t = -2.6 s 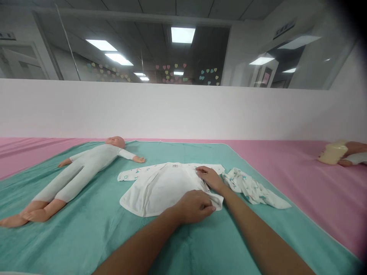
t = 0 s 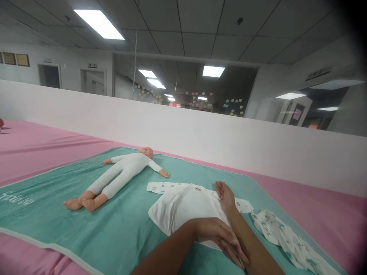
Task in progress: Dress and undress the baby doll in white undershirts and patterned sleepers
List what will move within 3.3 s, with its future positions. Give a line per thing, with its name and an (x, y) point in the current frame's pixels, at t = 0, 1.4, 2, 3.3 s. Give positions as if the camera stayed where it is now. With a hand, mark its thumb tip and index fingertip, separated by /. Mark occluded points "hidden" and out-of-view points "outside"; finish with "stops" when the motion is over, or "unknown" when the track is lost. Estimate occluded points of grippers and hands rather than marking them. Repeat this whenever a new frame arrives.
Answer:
white baby shirt with patterned sleeves: (191, 209) (194, 216) (198, 217) (195, 215)
left hand: (238, 248)/(241, 261) (179, 191)/(180, 194) (185, 210)/(187, 210) (175, 185)/(178, 192)
right hand: (221, 183)/(216, 181) (201, 193)/(201, 186) (202, 193)/(200, 184) (201, 194)/(206, 181)

